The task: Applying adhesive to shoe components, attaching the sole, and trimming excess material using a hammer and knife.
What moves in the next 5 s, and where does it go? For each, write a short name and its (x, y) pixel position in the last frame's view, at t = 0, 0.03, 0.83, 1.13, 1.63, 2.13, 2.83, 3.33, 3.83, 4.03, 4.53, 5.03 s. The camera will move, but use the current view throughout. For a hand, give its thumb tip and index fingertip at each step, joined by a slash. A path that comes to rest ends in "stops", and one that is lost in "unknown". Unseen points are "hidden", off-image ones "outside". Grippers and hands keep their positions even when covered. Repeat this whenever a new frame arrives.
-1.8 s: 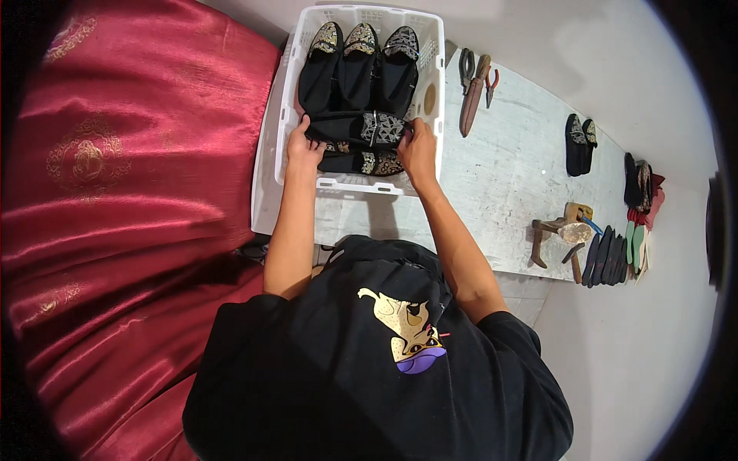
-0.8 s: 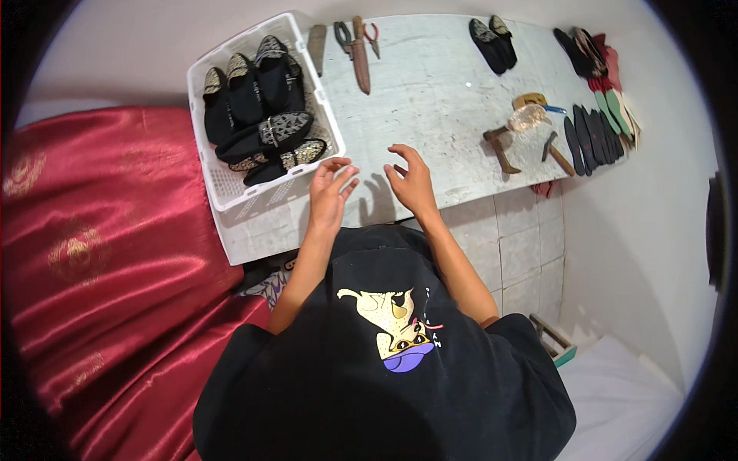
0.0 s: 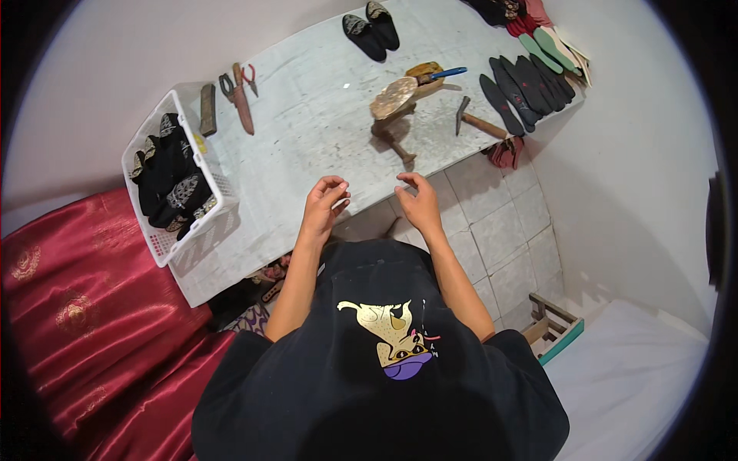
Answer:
iron cobbler's anvil: (392, 112) (392, 112) (401, 113) (398, 113) (397, 122) (400, 128) (397, 135) stops
black loafer with gold patterned toe: (383, 25) (383, 25) (383, 25) (383, 25) (383, 25) (383, 25) (383, 25) (392, 36) (413, 32) (424, 56) (416, 86) (402, 98)
left hand: (343, 183)/(340, 180) (350, 183)/(348, 181) (408, 125)/(383, 91) (395, 120)/(384, 94) (395, 127)/(387, 102) (413, 130)/(395, 111) (391, 51)/(391, 59) (384, 56)/(399, 62) (405, 54)/(392, 38) (409, 82)/(399, 55) (402, 112)/(395, 89) (361, 117)/(357, 125)
right hand: (398, 188)/(399, 177) (402, 187)/(404, 177) (424, 112)/(427, 92) (413, 94)/(409, 85) (414, 101)/(410, 97) (419, 104)/(416, 98) (400, 64)/(396, 55) (403, 64)/(399, 62) (448, 46)/(436, 48) (468, 53)/(439, 56) (462, 69)/(421, 78) (450, 70)/(409, 81)

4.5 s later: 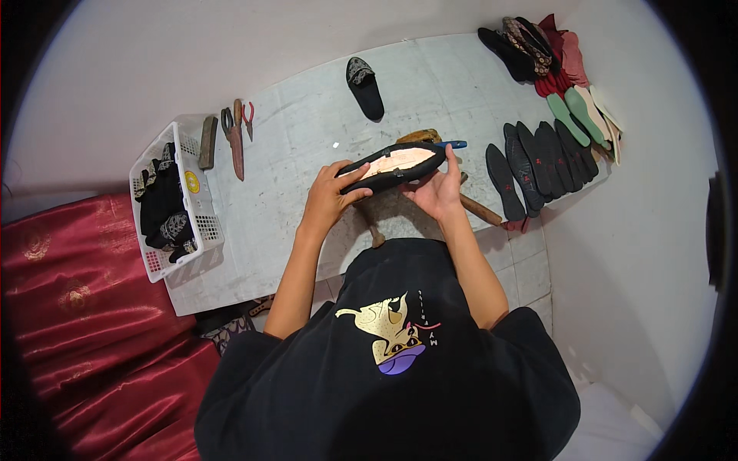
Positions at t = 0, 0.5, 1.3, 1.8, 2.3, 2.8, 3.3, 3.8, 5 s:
black loafer with gold patterned toe: (390, 167) (374, 177) (358, 189) (348, 190) stops
black rubber sole: (540, 161) (540, 161) (540, 161) (540, 161) (540, 161) (540, 161) (540, 161) (538, 157) (478, 192)
left hand: (370, 195)/(367, 166) (333, 189)/(334, 192) (314, 209)/(320, 200) (295, 214)/(307, 210) (368, 229)/(370, 229) (435, 215)/(435, 216) (520, 182)/(520, 180) (540, 150)/(526, 139) (467, 194)/(448, 170)
right hand: (453, 145)/(407, 150) (437, 146)/(391, 153) (406, 153)/(383, 163) (404, 177)/(397, 187) (447, 217)/(441, 216) (488, 222)/(482, 220) (537, 195)/(531, 194) (540, 169)/(545, 152) (495, 199)/(492, 176)

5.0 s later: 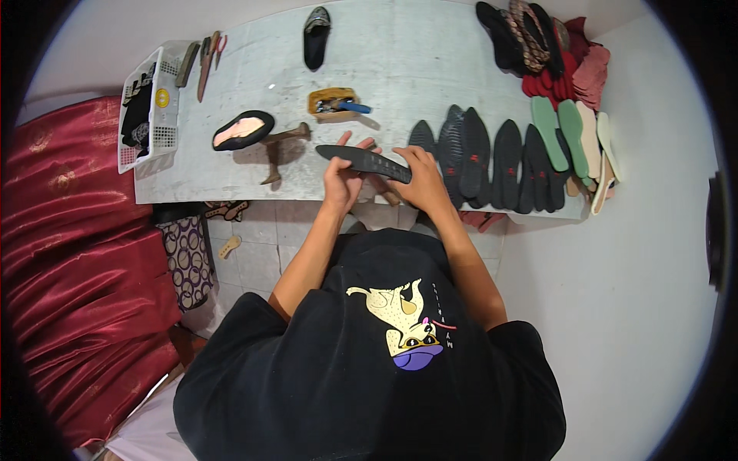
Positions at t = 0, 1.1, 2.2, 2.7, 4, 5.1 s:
black rubber sole: (363, 163) (325, 160) (316, 159) stops
blue-handled glue brush: (352, 107) (352, 107) (348, 92) (315, 143) (290, 149) (287, 145)
left hand: (350, 160)/(354, 132) (308, 171)/(301, 155) (334, 119)/(320, 96) (289, 176)/(279, 161) (292, 179)/(286, 153) (291, 182)/(292, 160)
right hand: (393, 177)/(397, 152) (357, 175)/(360, 147) (341, 91)/(354, 96) (312, 137)/(318, 139) (285, 151)/(295, 148) (283, 147)/(293, 142)

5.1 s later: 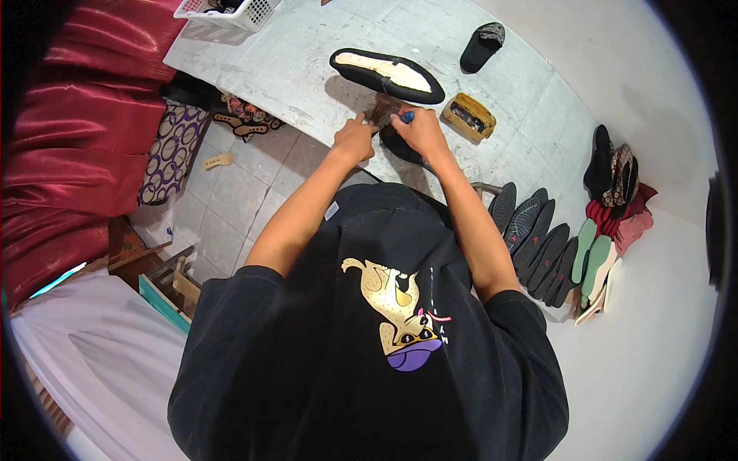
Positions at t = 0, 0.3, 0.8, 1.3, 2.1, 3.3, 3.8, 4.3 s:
black rubber sole: (404, 148) (412, 150) (408, 150) (414, 150) (405, 149) (412, 148) (409, 147) (421, 151)
blue-handled glue brush: (404, 118) (428, 121) (419, 124) (439, 141) (414, 143) (435, 151) (428, 151) (465, 172)
left hand: (365, 149)/(378, 128) (367, 149)/(377, 135) (374, 136)/(381, 122) (375, 136)/(384, 126) (380, 142)/(383, 128) stops
right hand: (395, 115)/(404, 117) (417, 119)/(424, 124) (406, 122)/(414, 123) (428, 136)/(434, 140) (402, 149)/(410, 143) (421, 156)/(427, 151) (416, 154)/(423, 150) (451, 171)/(458, 170)

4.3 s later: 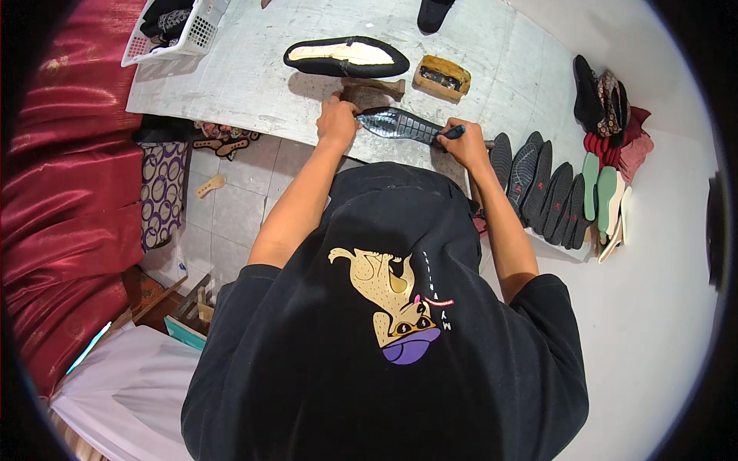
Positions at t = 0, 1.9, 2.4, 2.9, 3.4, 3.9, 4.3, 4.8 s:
black rubber sole: (402, 124) (393, 123) (393, 131) (394, 131) (404, 130) (403, 131) (409, 133) (416, 132)
blue-handled glue brush: (452, 134) (413, 116) (410, 119) (409, 119) (433, 128) (431, 129) (435, 130) (450, 128)
left hand: (358, 127)/(358, 112) (360, 128)/(358, 113) (364, 134)/(362, 118) (363, 138)/(374, 114) (370, 137)/(377, 112) (369, 138)/(374, 115) (368, 136)/(372, 114) (370, 136)/(379, 110)
right hand: (438, 136)/(445, 134) (394, 123)/(400, 120) (396, 117)/(404, 117) (391, 115)/(400, 116) (417, 117)/(424, 122) (416, 121)/(423, 122) (425, 127)/(429, 123) (432, 125)/(438, 120)

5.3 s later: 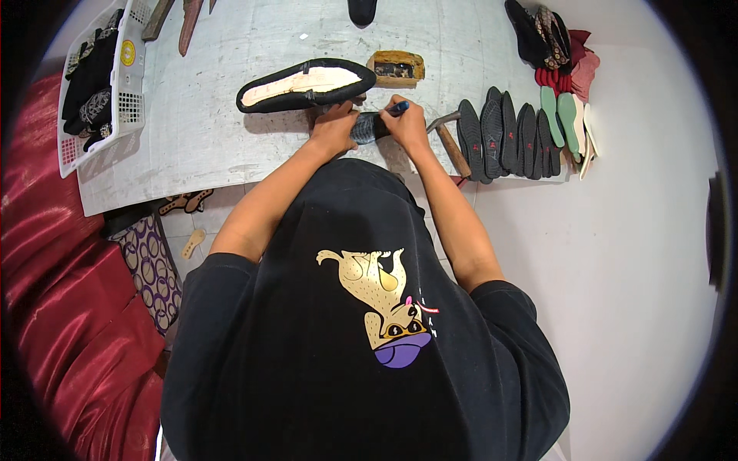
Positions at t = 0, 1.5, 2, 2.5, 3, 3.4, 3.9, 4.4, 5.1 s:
blue-handled glue brush: (397, 109) (417, 116) (437, 117) (437, 111) (438, 108) (421, 120) (421, 119) (433, 107) (433, 115)
left hand: (355, 146)/(357, 116) (344, 146)/(339, 110) (344, 147)/(335, 108) (345, 146)/(334, 111) stops
right hand: (384, 112)/(392, 110) (404, 116)/(409, 111) (424, 114)/(429, 115) (418, 108)/(427, 113) (424, 109)/(431, 110) (407, 120)/(414, 123) (403, 120)/(411, 123) (419, 104)/(427, 106) (420, 110)/(428, 113)

